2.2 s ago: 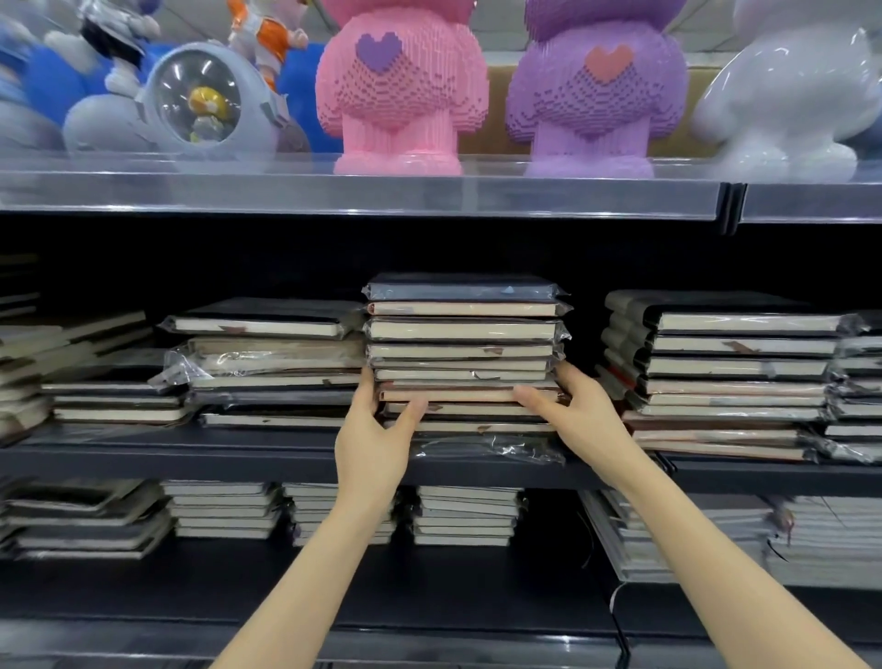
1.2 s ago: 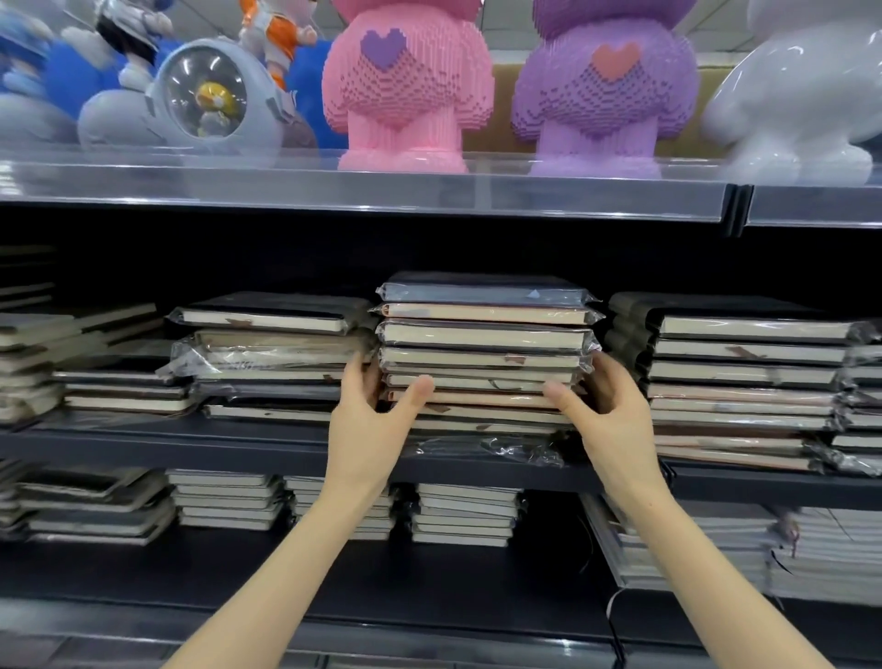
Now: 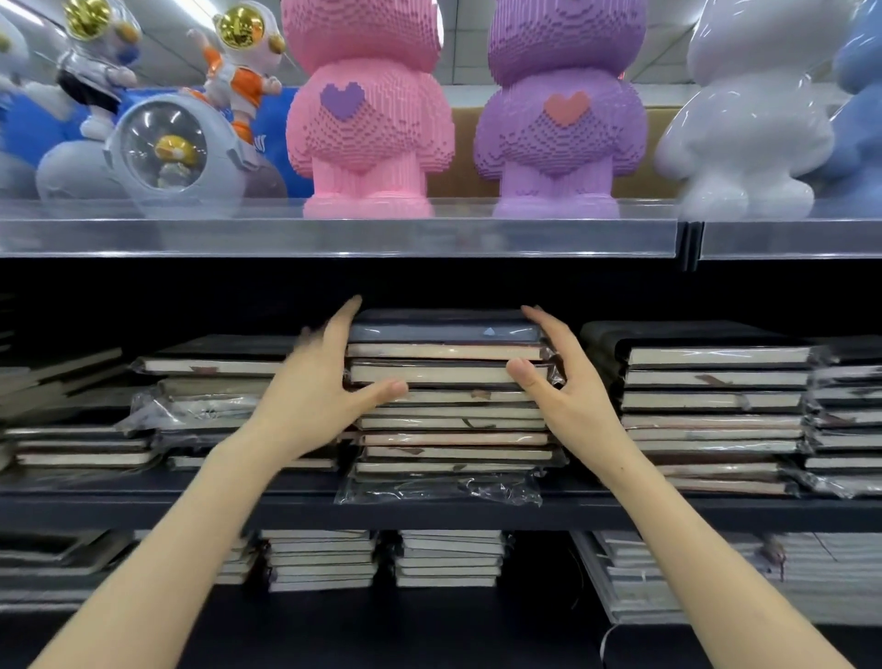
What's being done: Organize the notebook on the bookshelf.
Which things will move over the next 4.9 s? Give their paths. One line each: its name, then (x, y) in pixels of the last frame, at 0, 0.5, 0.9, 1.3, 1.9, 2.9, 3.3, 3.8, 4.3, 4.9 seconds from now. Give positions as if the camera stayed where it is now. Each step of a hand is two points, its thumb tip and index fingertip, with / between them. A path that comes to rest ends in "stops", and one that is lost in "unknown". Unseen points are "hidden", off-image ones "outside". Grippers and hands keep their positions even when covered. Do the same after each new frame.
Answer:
stack of wrapped notebooks with blue top: (449, 395) (455, 395) (456, 394) (455, 394) (453, 393) (492, 392) stops
left hand: (411, 378)/(360, 293) (418, 389)/(382, 306) (418, 364)/(375, 309) (413, 357)/(370, 307) (396, 411)/(355, 356) (167, 379)/(139, 348) (175, 361)/(182, 336) (194, 384)/(184, 343) outside outside
right hand: (509, 358)/(521, 304) (518, 350)/(528, 314) (521, 350)/(531, 313) (512, 352)/(527, 312) (478, 394)/(531, 322) (331, 392)/(352, 350) (244, 375)/(287, 354) (261, 385)/(302, 363) (40, 437)/(66, 404) (58, 456)/(83, 397)

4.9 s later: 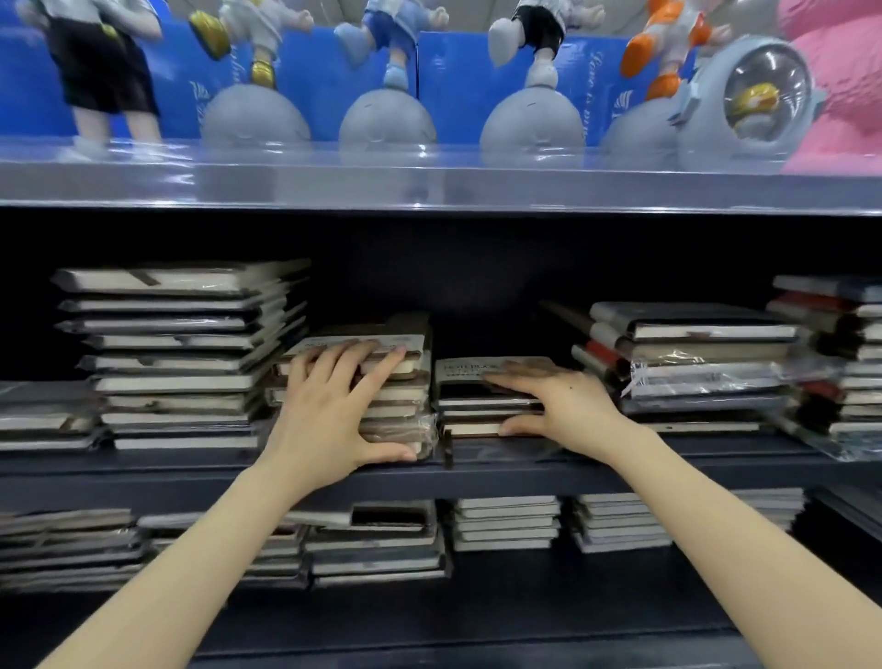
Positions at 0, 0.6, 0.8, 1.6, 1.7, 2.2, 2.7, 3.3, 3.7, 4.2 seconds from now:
left hand: (417, 447)/(395, 350) (482, 401)/(473, 377) (477, 402)/(486, 371) (368, 436)/(326, 347) (377, 447)/(339, 350) (378, 436)/(350, 341) (369, 387)/(355, 341) (383, 414)/(354, 345) (360, 424)/(324, 349) (356, 426)/(301, 332)
right hand: (491, 425)/(479, 366) (501, 409)/(490, 367) (501, 405)/(493, 366) (391, 377)/(394, 316) (383, 372)/(384, 325) (386, 381)/(383, 336) (395, 379)/(388, 340) (393, 390)/(401, 328) (390, 424)/(393, 326) (388, 410)/(391, 335)

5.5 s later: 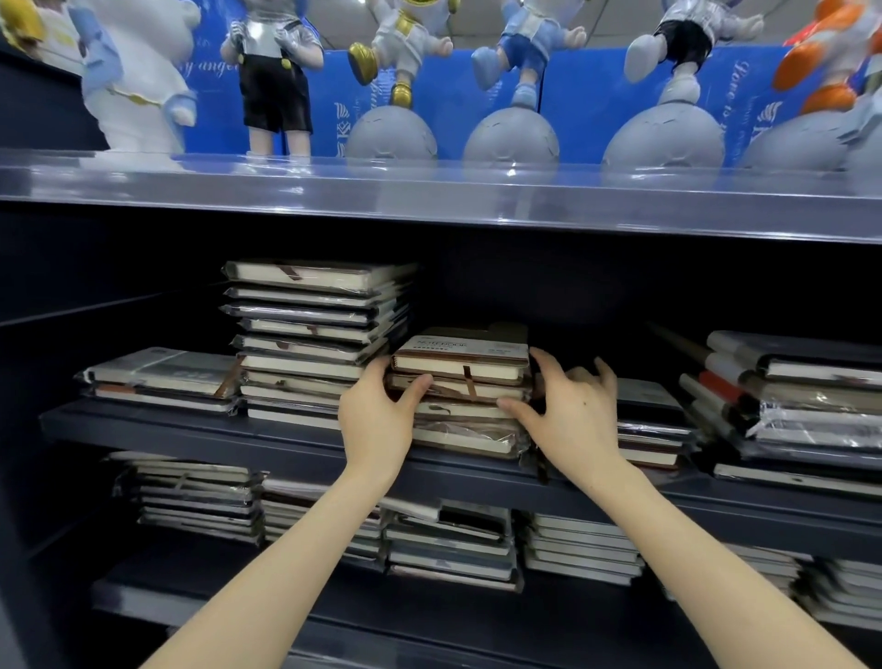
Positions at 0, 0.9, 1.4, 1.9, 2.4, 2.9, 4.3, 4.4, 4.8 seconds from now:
left hand: (427, 369)/(389, 350) (431, 426)/(397, 353) (412, 421)/(381, 356) (421, 422)/(381, 350) (413, 416)/(388, 372) (408, 414)/(382, 367) (403, 397)/(383, 379) (401, 397)/(381, 378) (399, 395)/(376, 372)
right hand: (499, 396)/(534, 350) (492, 400)/(542, 346) (484, 414)/(533, 363) (486, 398)/(533, 346) (499, 398)/(507, 349) (483, 404)/(506, 348) (483, 432)/(528, 370) (479, 439)/(523, 376) (476, 439)/(511, 390)

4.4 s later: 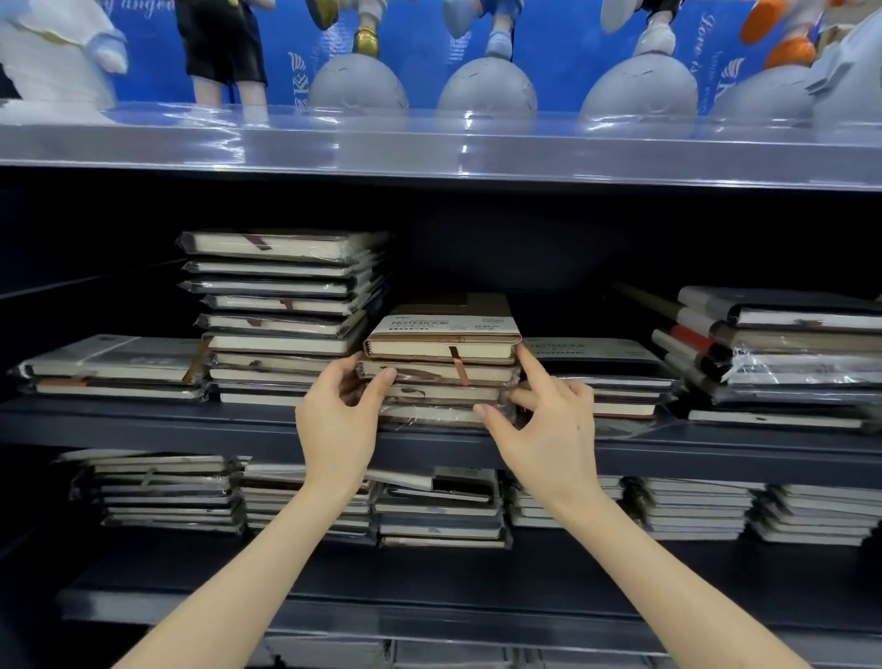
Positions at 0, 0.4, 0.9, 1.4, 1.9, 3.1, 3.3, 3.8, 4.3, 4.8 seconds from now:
left hand: (389, 368)/(365, 351) (387, 367)/(360, 345) (404, 354)/(368, 304) (398, 355)/(365, 315) (391, 365)/(380, 320) (409, 398)/(372, 327) (408, 390)/(371, 324) (296, 371)/(286, 348) (245, 310)/(189, 228) (261, 323)/(192, 234)
right hand: (472, 404)/(511, 339) (470, 404)/(500, 354) (498, 372)/(529, 335) (494, 374)/(520, 329) (506, 351)/(502, 318) (471, 411)/(494, 316) (470, 409)/(492, 316) (453, 350)/(475, 304) (308, 293)/(350, 220) (325, 301)/(346, 230)

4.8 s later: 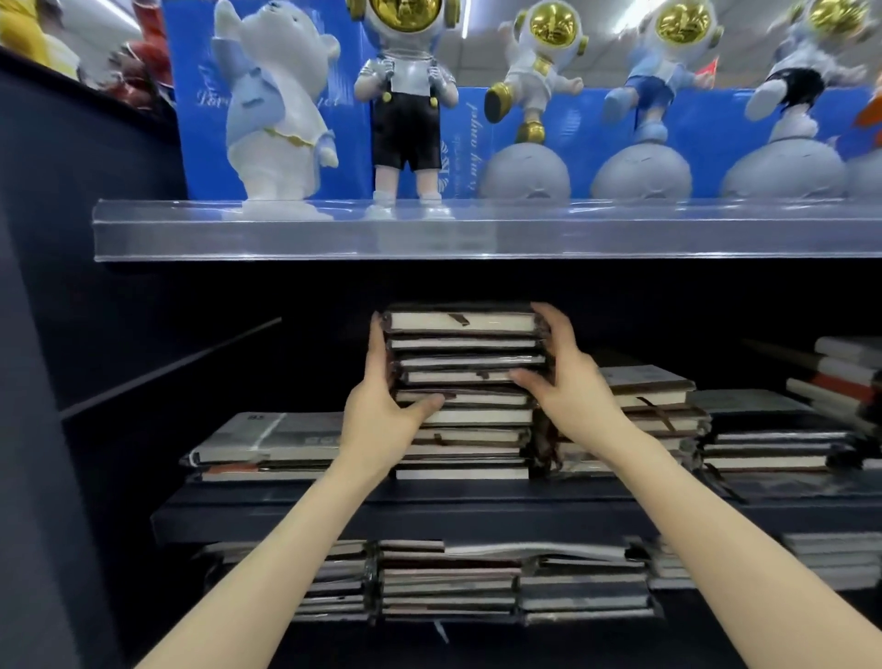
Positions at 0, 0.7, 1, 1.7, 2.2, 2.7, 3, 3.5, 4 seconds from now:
left hand: (444, 395)/(376, 311) (396, 338)/(380, 304) (401, 343)/(383, 306) (394, 336)/(374, 300) (402, 379)/(387, 343) (397, 404)/(399, 375) (396, 401)/(393, 372) (286, 457)/(267, 436) (258, 457)/(245, 425)
right hand: (509, 370)/(527, 301) (516, 381)/(549, 310) (517, 384)/(543, 315) (522, 347)/(544, 294) (525, 393)/(556, 341) (519, 405)/(528, 388) (520, 407)/(524, 386) (462, 439)/(461, 422) (321, 470)/(313, 449)

